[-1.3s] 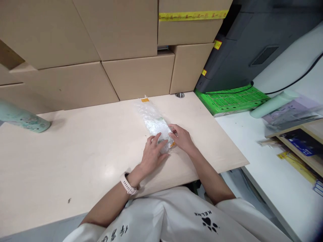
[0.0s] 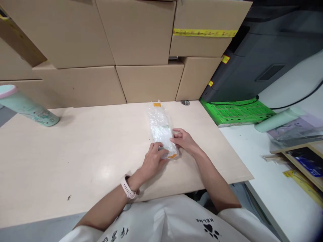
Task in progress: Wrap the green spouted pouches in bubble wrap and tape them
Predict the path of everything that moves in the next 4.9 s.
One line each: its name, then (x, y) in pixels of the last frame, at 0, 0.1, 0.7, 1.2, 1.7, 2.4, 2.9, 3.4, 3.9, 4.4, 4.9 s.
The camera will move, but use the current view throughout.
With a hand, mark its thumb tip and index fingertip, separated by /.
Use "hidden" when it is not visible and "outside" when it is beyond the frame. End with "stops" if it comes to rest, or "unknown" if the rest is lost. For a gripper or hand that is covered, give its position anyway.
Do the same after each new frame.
clear bubble wrap sheet: (162, 130) (165, 131) (163, 159) (163, 143) (159, 141) (158, 138) (158, 138) (159, 139) (166, 121) (172, 121) (192, 125)
green and white spouted pouch: (164, 138) (166, 139) (161, 158) (162, 141) (159, 139) (158, 137) (158, 137) (159, 138) (154, 141) (155, 138) (161, 134)
left hand: (167, 158)/(169, 153) (168, 159)/(170, 154) (150, 142)/(160, 134) (161, 148)/(154, 133) (158, 141)/(155, 135) (158, 147)/(157, 131) (155, 144)/(154, 134) (155, 144)/(152, 136) (141, 136)/(134, 129) (161, 155)/(165, 146) (151, 141)/(151, 141)
right hand: (169, 139)/(171, 133) (167, 139)/(167, 138) (169, 161)/(165, 157) (167, 142)/(165, 141) (167, 138)/(165, 131) (160, 145)/(161, 130) (163, 143)/(167, 128) (169, 133)/(169, 136) (190, 121)/(189, 123) (196, 122)/(194, 125) unknown

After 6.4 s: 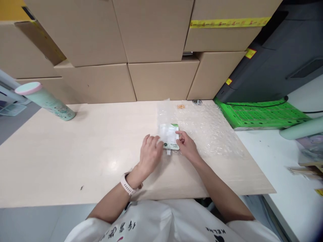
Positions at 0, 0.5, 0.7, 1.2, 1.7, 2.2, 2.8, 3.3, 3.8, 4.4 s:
clear bubble wrap sheet: (198, 128) (192, 128) (191, 127) (190, 129) (188, 129) (189, 129) (189, 130) (191, 128) (195, 129) (195, 126)
green and white spouted pouch: (170, 136) (171, 135) (171, 133) (152, 133) (149, 138) (149, 139) (156, 140) (156, 141) (157, 139) (159, 140)
left hand: (160, 145)/(162, 144) (146, 137)/(141, 125) (144, 137)/(137, 129) (139, 140)/(136, 129) (139, 140)/(138, 130) (139, 139)/(138, 131) (141, 139)/(139, 132) (146, 137)/(145, 139) (151, 145)/(153, 148) (155, 150)/(149, 141)
right hand: (178, 140)/(175, 134) (179, 135)/(177, 134) (179, 132)/(179, 133) (158, 135)/(158, 137) (158, 141)/(155, 142) (159, 144)/(154, 141) (165, 144)/(160, 137) (166, 146)/(156, 137) (152, 141)/(147, 138) (157, 144)/(151, 143)

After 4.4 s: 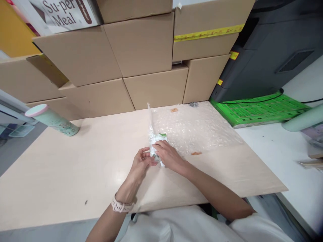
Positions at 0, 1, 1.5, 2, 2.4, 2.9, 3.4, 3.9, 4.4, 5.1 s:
clear bubble wrap sheet: (192, 129) (191, 123) (197, 137) (195, 139) (195, 138) (181, 136) (174, 144) (177, 141) (183, 143) (185, 141)
green and white spouted pouch: (159, 147) (178, 134) (169, 145) (170, 148) (170, 144) (167, 150) (159, 156) (176, 151) stops
left hand: (156, 157)/(150, 149) (194, 149)/(196, 138) (173, 162)/(180, 161) (170, 166)/(172, 156) (165, 161)/(168, 154) (168, 163)/(168, 158) (162, 164)/(152, 147) (178, 174)/(185, 156) (176, 169)/(183, 156) (169, 157)/(164, 148)
right hand: (157, 150)/(152, 150) (194, 137)/(188, 134) (179, 151)/(179, 153) (178, 151)/(179, 151) (177, 151)/(177, 149) (177, 153)/(174, 154) (171, 164)/(166, 161) (183, 162)/(182, 162) (191, 169)/(185, 150) (191, 162)/(183, 158)

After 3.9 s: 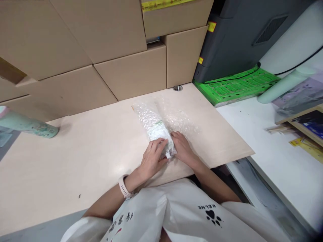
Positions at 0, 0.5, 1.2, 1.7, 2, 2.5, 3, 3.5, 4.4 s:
clear bubble wrap sheet: (161, 126) (167, 128) (168, 126) (181, 119) (182, 119) (169, 134) (170, 134) (159, 131) (147, 137)
green and white spouted pouch: (161, 136) (161, 135) (161, 136) (184, 132) (185, 132) (170, 143) (170, 147) (165, 146) (146, 133)
left hand: (165, 156)/(168, 140) (162, 152)/(168, 140) (153, 143)/(150, 135) (181, 147)/(190, 135) (182, 149)/(192, 137) (166, 165)/(176, 155) (164, 166)/(174, 157) (165, 174)/(169, 145) (143, 140)/(144, 134)
right hand: (168, 145)/(168, 145) (176, 151)/(170, 134) (174, 144)/(167, 141) (195, 137)/(195, 146) (195, 133)/(196, 129) (175, 140)/(179, 143) (176, 138)/(184, 129) (165, 144)/(162, 140) (147, 132)/(150, 126)

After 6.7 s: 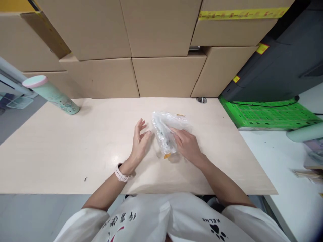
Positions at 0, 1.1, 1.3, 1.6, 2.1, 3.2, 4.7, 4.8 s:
clear bubble wrap sheet: (169, 132) (178, 117) (195, 115) (192, 126) (194, 129) (189, 130) (205, 131) (205, 131)
green and white spouted pouch: (165, 134) (156, 139) (163, 145) (175, 144) (171, 141) (151, 143) (175, 140) (174, 139)
left hand: (150, 132)/(142, 119) (172, 155)/(170, 148) (160, 142)/(159, 142) (167, 149)/(168, 146) (161, 139)/(156, 128) (142, 132)/(135, 123) (171, 158)/(178, 152) (164, 147)/(167, 139)
right hand: (175, 135)/(167, 130) (208, 119)/(213, 111) (242, 114)/(253, 107) (233, 118)/(230, 109) (181, 135)/(176, 133) (154, 165)/(151, 148) (183, 136)/(182, 138) (183, 139)/(181, 142)

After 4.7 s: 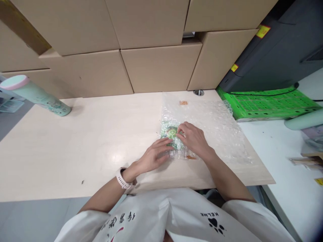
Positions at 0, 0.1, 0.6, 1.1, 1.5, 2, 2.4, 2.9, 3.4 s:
clear bubble wrap sheet: (202, 126) (202, 126) (181, 123) (174, 121) (174, 120) (175, 122) (172, 119) stops
green and white spouted pouch: (172, 136) (171, 136) (161, 132) (166, 131) stops
left hand: (168, 156)/(175, 149) (161, 145)/(164, 137) (159, 143)/(159, 127) (171, 151)/(176, 140) (172, 149)/(177, 143) (160, 138)/(154, 128) (170, 149)/(173, 140) (173, 152)/(180, 144) (166, 145)/(174, 142)
right hand: (180, 132)/(179, 134) (180, 135)/(179, 138) (166, 144)/(159, 138) (171, 142)/(171, 144) (182, 132)/(176, 135) (174, 138)/(172, 140) (166, 144)/(166, 143) (185, 135)/(182, 138) (183, 139)/(184, 143)

